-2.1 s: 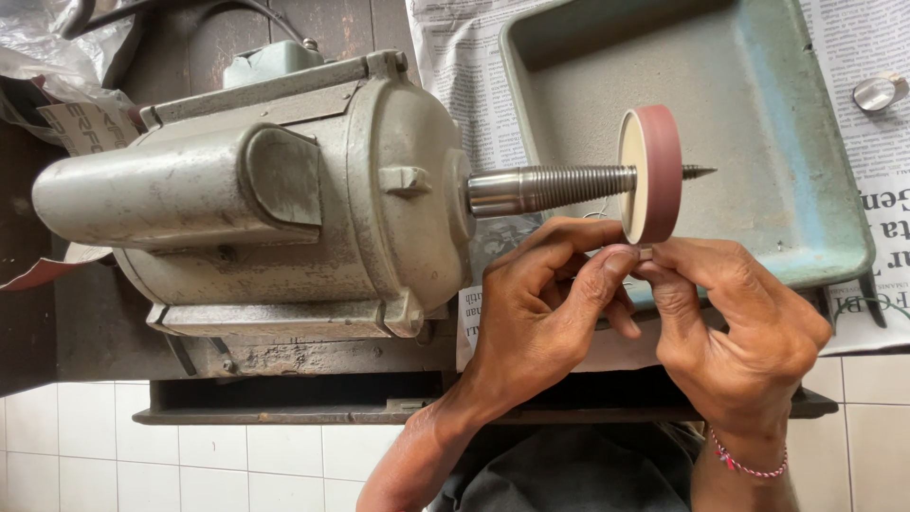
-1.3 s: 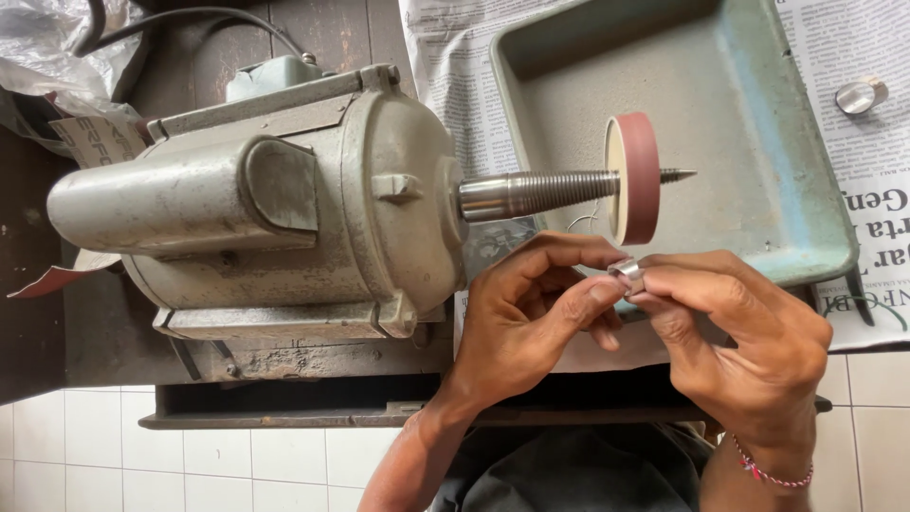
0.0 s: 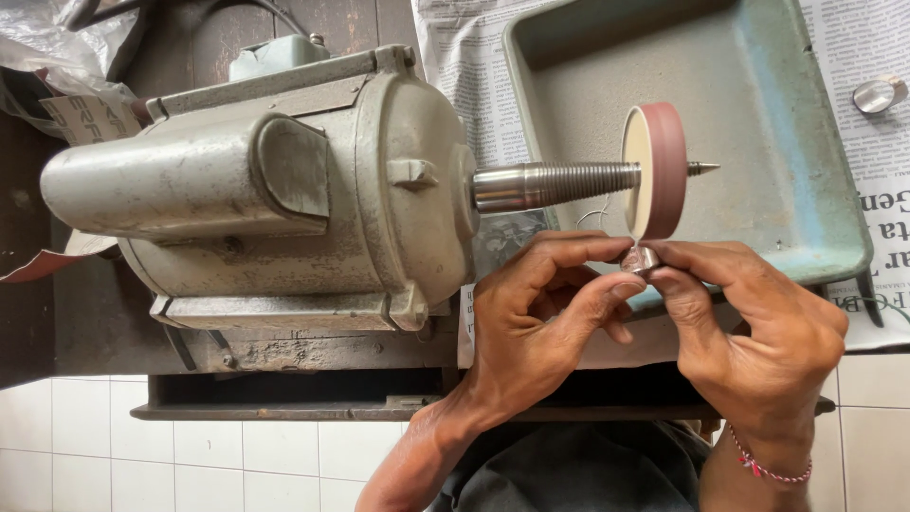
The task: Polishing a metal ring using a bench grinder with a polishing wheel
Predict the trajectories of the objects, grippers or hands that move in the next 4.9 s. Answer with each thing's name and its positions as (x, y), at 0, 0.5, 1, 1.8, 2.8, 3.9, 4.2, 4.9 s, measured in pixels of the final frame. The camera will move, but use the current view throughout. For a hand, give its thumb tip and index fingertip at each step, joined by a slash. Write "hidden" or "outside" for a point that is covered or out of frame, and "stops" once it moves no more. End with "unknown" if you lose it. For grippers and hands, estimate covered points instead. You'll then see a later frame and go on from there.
silver metal ring: (640, 260) (624, 243) (624, 240) (621, 234) (622, 240) (621, 231) (620, 231) (630, 254)
left hand: (630, 287)/(626, 249) (611, 257)/(609, 228) (610, 253)/(608, 224) (614, 243)/(612, 221) (608, 254)/(607, 225) (612, 241)/(611, 216) (610, 240)/(609, 218) (615, 270)/(610, 240)
right hand: (669, 252)/(659, 253) (651, 244)/(647, 251) (650, 240)/(646, 247) (656, 234)/(649, 244) (644, 241)/(644, 244) (649, 234)/(646, 240) (645, 236)/(647, 241) (650, 251)/(651, 260)

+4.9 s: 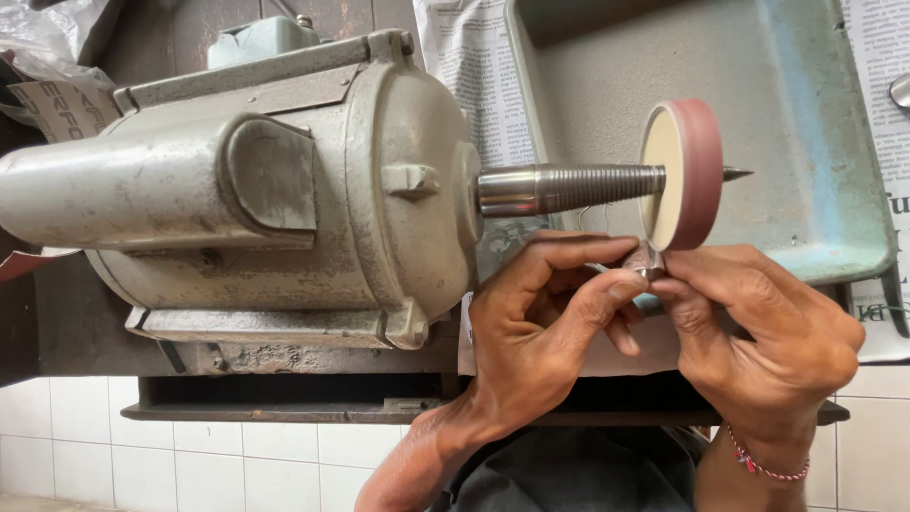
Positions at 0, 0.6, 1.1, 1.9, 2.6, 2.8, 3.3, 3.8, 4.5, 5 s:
silver metal ring: (647, 265) (646, 266) (639, 249) (638, 241) (637, 256) (638, 251) (638, 242) (635, 236) (650, 267) (645, 258)
left hand: (632, 284)/(627, 250) (629, 285)/(628, 251) (627, 262)/(625, 238) (632, 255)/(624, 231) (625, 273)/(619, 245) (625, 268)/(620, 243) (631, 260)/(621, 236) (634, 248)/(627, 228) (642, 292)/(630, 259) (632, 275)/(629, 246)
right hand: (668, 260)/(669, 269) (666, 265)/(669, 268) (665, 250)/(661, 259) (670, 240)/(665, 253) (675, 252)/(664, 265) (670, 252)/(663, 256) (686, 245)/(666, 259) (672, 238)/(665, 257) (680, 257)/(672, 264) (675, 256)/(669, 265)

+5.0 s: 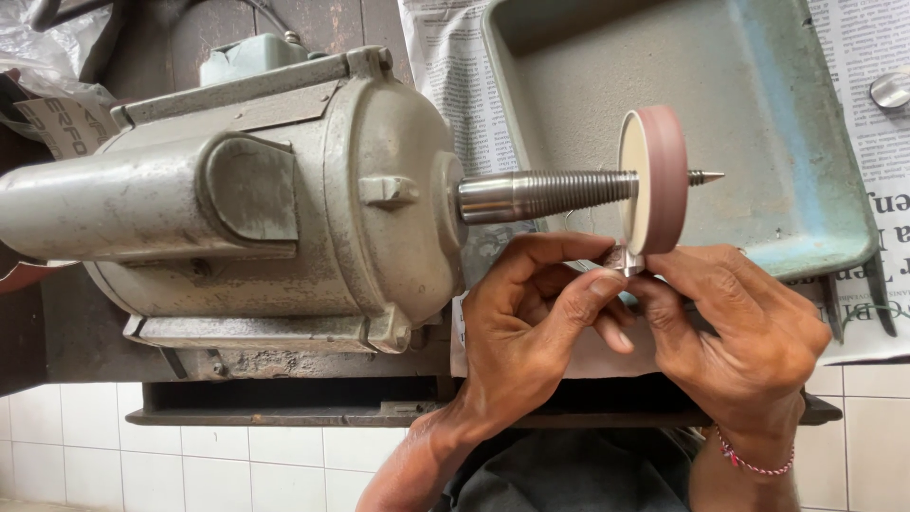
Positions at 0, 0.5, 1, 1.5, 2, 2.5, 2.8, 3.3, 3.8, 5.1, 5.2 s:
silver metal ring: (626, 260) (618, 248) (615, 241) (619, 249) (620, 246) (615, 241) (621, 250) (620, 245) (623, 254) (635, 289) (637, 291)
left hand: (610, 277)/(609, 249) (608, 265)/(602, 238) (611, 256)/(605, 233) (610, 266)/(601, 243) (612, 264)/(605, 238) (604, 256)/(601, 233) (613, 270)/(608, 242) (616, 266)/(603, 239) (613, 270)/(603, 239) (631, 317)/(626, 272) (627, 319)/(628, 274)
right hand: (655, 257)/(650, 267) (650, 251)/(637, 261) (652, 245)/(638, 255) (649, 251)/(641, 261) (655, 240)/(650, 259) (649, 242)/(641, 255) (654, 248)/(648, 261) (654, 239)/(646, 252) (648, 250)/(647, 260) (682, 296)/(687, 282) (659, 297)/(680, 280)

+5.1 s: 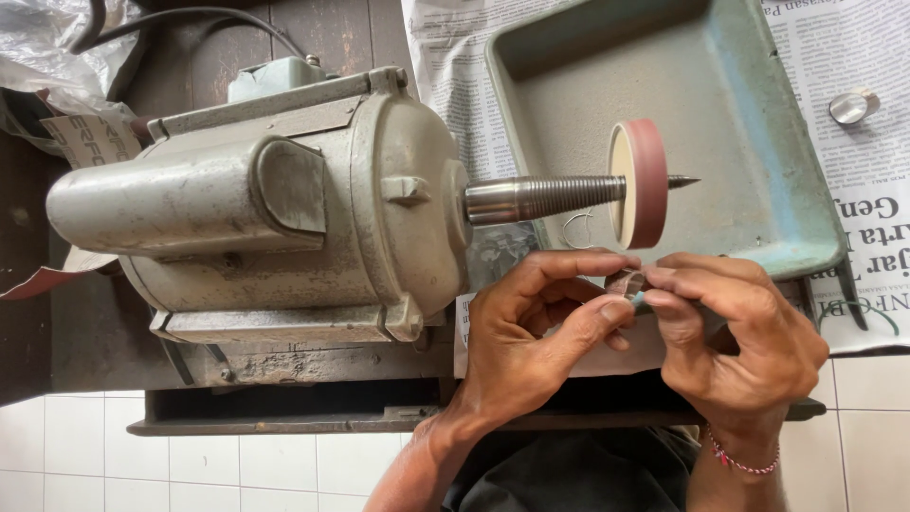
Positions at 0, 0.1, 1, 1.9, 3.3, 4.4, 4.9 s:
silver metal ring: (626, 283) (627, 286) (633, 285) (626, 279) (610, 245) (611, 253) (611, 253)
left hand: (622, 308)/(617, 267) (619, 310)/(618, 269) (621, 309)/(619, 269) (617, 299)/(610, 270) (603, 257)/(602, 235) (600, 267)/(597, 243) (597, 272)/(595, 241)
right hand: (667, 288)/(672, 277) (647, 290)/(666, 276) (654, 291)/(678, 277) (645, 286)/(646, 269) (639, 248)/(632, 255) stops

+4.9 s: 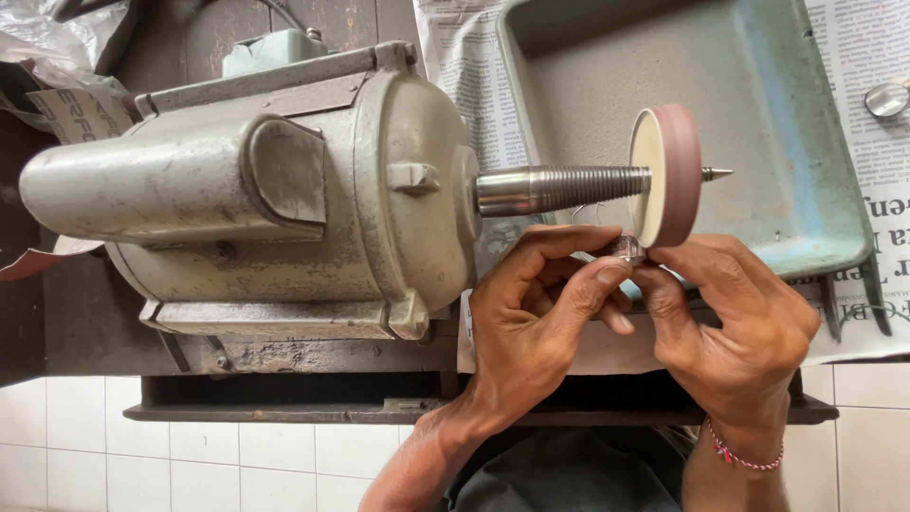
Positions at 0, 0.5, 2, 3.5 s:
left hand: (615, 269)/(613, 236) (617, 257)/(616, 230) (610, 262)/(609, 236) (621, 249)/(616, 230)

